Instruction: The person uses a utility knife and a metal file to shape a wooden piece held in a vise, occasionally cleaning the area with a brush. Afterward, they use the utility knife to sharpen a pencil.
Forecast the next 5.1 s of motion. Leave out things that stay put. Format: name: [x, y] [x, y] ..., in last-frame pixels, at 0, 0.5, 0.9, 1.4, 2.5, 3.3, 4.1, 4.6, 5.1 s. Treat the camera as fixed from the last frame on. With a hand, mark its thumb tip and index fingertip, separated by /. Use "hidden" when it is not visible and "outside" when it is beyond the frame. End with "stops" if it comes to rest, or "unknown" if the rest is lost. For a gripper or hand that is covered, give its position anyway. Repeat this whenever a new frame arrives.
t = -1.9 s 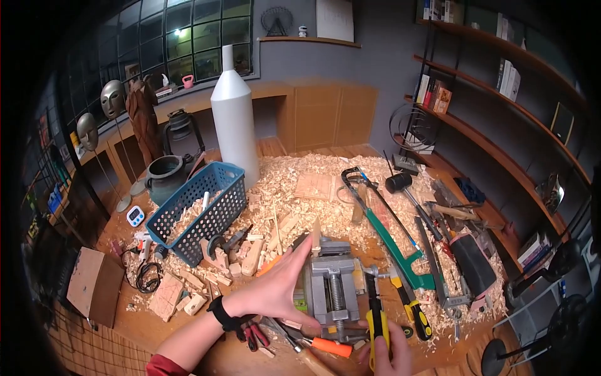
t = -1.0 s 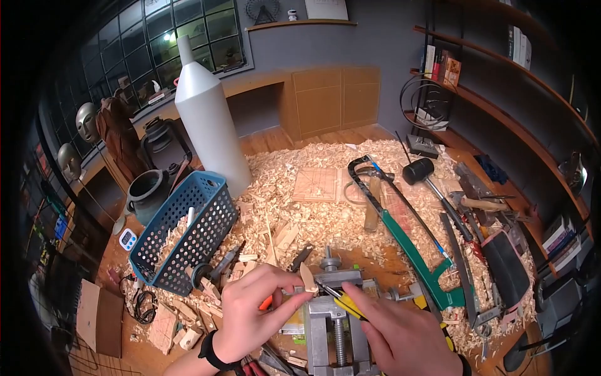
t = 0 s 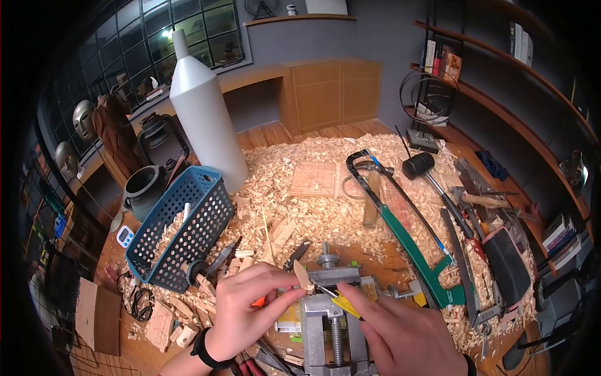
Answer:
yellow utility knife: [345, 304] [345, 302] [345, 301] [348, 301] [365, 275] [383, 300] [362, 305] [341, 318] [336, 317]
gray and green metal vise: [332, 321] [332, 321] [332, 321] [332, 321] [333, 321] [319, 308] [318, 312] [311, 316] [310, 316]
small carved wooden piece: [302, 275] [302, 275] [302, 275] [302, 275] [302, 275] hidden [338, 255] [324, 259] [325, 259]
left hand: [298, 293]/[295, 283] [298, 292]/[296, 282] [298, 293]/[296, 282] [298, 293]/[295, 283] [331, 374]/[296, 290] [269, 360]/[259, 290] [314, 319]/[315, 275] [299, 339]/[302, 286] [298, 339]/[302, 287]
right hand: [373, 324]/[349, 285] [374, 320]/[351, 285] [373, 319]/[351, 288] [376, 320]/[353, 290] [375, 292]/[371, 258] [388, 320]/[393, 286] [364, 341]/[377, 287] [341, 359]/[358, 299] [337, 354]/[355, 296]

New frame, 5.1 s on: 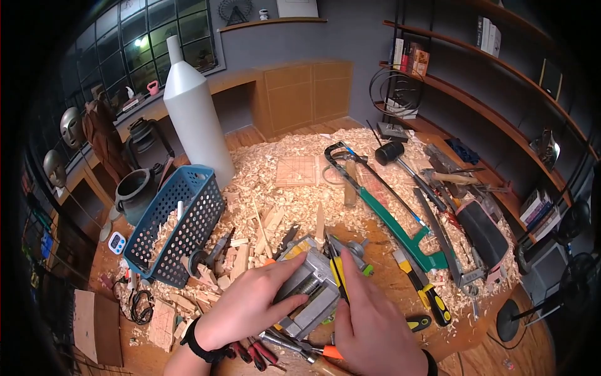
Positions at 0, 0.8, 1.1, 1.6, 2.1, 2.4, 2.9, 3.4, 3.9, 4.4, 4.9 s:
yellow utility knife: [337, 270] [377, 258] [367, 256] [364, 266] [373, 249] [349, 249] [340, 250] [354, 249] [389, 267] [392, 281] [392, 281]
gray and green metal vise: [310, 287] [316, 285] [308, 288] [307, 275] [308, 264] [312, 267] stops
left hand: [305, 302]/[302, 254] [299, 338]/[274, 266] [273, 353]/[248, 300] [232, 288]/[224, 297] [246, 262]/[234, 254] [323, 244]/[319, 225] [326, 233]/[321, 226] [326, 235]/[320, 226] [300, 293]/[298, 272] [408, 375]/[454, 345] [252, 317]/[257, 304]
right hand: [343, 305]/[350, 250] [372, 291]/[380, 256] [363, 286]/[370, 251] [360, 290]/[369, 253] [370, 286]/[380, 239] [352, 292]/[364, 234] [342, 295]/[359, 234] [354, 289]/[371, 236] [395, 290]/[397, 267] [421, 324]/[380, 297] [440, 312]/[449, 301]

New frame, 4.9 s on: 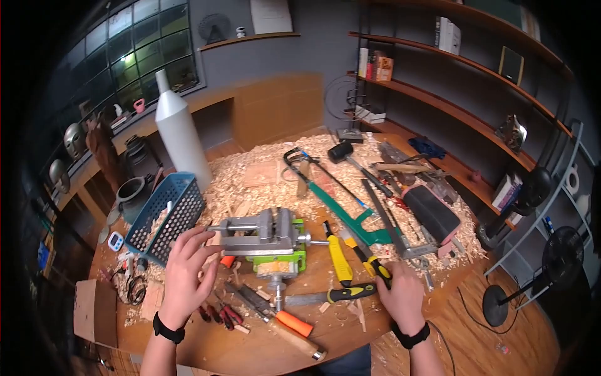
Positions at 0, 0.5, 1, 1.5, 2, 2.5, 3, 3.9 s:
gray and green metal vise: [263, 239] [263, 239] [265, 239] [264, 243] [263, 252] stops
small carved wooden piece: [279, 202] [279, 202] [274, 201] [264, 201] [248, 202] stops
long metal file with black and yellow handle: [364, 250] [362, 254] [363, 250] [322, 242] [289, 241] [278, 254] [274, 252] [277, 247]
left hand: [214, 263]/[218, 254] [208, 283]/[213, 271] [247, 225]/[242, 204] [246, 260]/[234, 220] [257, 265]/[236, 246] [249, 224]/[243, 227] [249, 220]/[240, 221] [249, 220]/[242, 221]
right hand: [384, 279]/[391, 269] [395, 278]/[390, 276] [392, 313]/[385, 304] [341, 295]/[327, 288] [302, 282]/[288, 281] [299, 301]/[290, 297] [292, 295]/[288, 296] [299, 294]/[296, 289]

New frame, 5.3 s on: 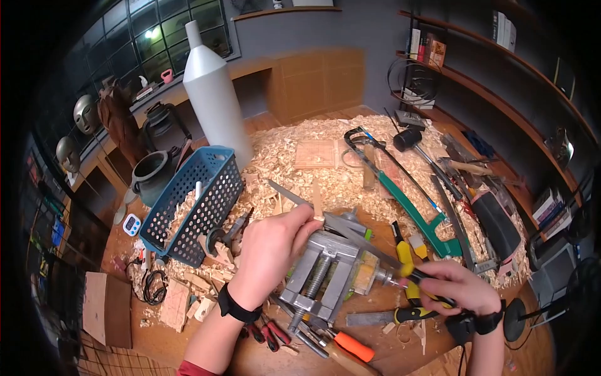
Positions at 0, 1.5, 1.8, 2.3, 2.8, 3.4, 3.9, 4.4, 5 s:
gray and green metal vise: [325, 267] [321, 256] [314, 248] [326, 245] stops
small carved wooden piece: [317, 201] [320, 195] [324, 195] [329, 193] stops
long metal file with black and yellow handle: [364, 245] [389, 262] [382, 265] [371, 263] [372, 258] [362, 239] [361, 239] [367, 251] [359, 235]
left hand: [317, 224]/[306, 223] [263, 311]/[255, 299] [246, 279]/[238, 270] [326, 239]/[310, 213] [341, 245]/[323, 208] [341, 246]/[322, 209] [338, 244]/[322, 214] stops
right hand: [420, 283]/[400, 284] [421, 312]/[403, 310] [414, 321]/[397, 318] [398, 317]/[386, 316] [396, 315]/[389, 310] [384, 303]/[375, 294] [386, 303]/[381, 304] [388, 312]/[381, 308] [377, 297]/[375, 297]

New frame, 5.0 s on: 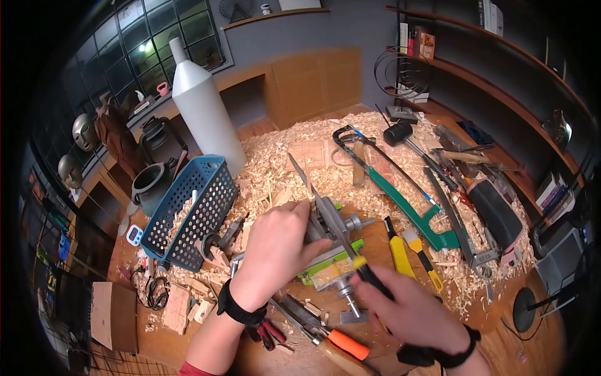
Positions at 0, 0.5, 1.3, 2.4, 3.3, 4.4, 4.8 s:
gray and green metal vise: [316, 244] [316, 244] [316, 244] [305, 240] [328, 259] stops
small carved wooden piece: [311, 193] [311, 193] [311, 193] [311, 190] [339, 216] stops
long metal file with black and yellow handle: [340, 231] [337, 225] [337, 225] [429, 247] [407, 266] [396, 275] [370, 280]
orange-handled chisel: [331, 334] [331, 334] [331, 334] [331, 334] [331, 334] [272, 318] [272, 314]
wooden-handled chisel: [320, 344] [320, 344] [320, 344] [320, 344] [320, 344] [250, 328] [260, 330]
left hand: [324, 244]/[305, 213] [323, 244]/[305, 209] [323, 245]/[305, 209] [273, 265]/[271, 212] [336, 342]/[348, 304] [279, 369]/[286, 349] [334, 280]/[319, 228]
right hand: [360, 293]/[361, 294] [357, 285]/[358, 292] [357, 279]/[358, 288] [446, 326]/[444, 316] [424, 344]/[423, 316] [412, 350]/[410, 321] [384, 345]/[389, 302]

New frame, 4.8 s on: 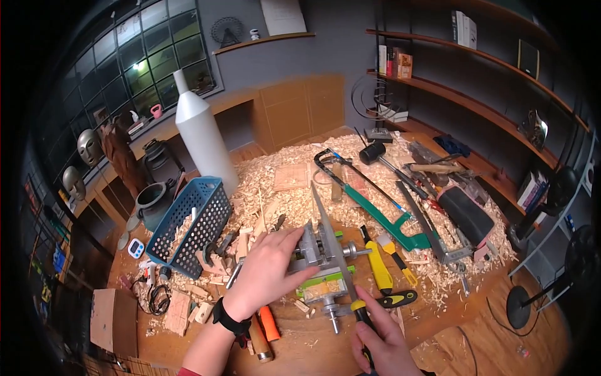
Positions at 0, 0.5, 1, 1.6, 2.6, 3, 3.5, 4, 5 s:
long metal file with black and yellow handle: [342, 268] [333, 264] [339, 254] [351, 260] [350, 241] [346, 236] [354, 238] [359, 248] [337, 256]
right hand: [359, 322]/[360, 287] [342, 326]/[345, 287] [357, 310]/[355, 270] [385, 315]/[373, 278] [397, 279]/[377, 251] [394, 268]/[373, 243] [404, 265]/[379, 242] [403, 289]/[383, 257] [348, 316]/[351, 278]

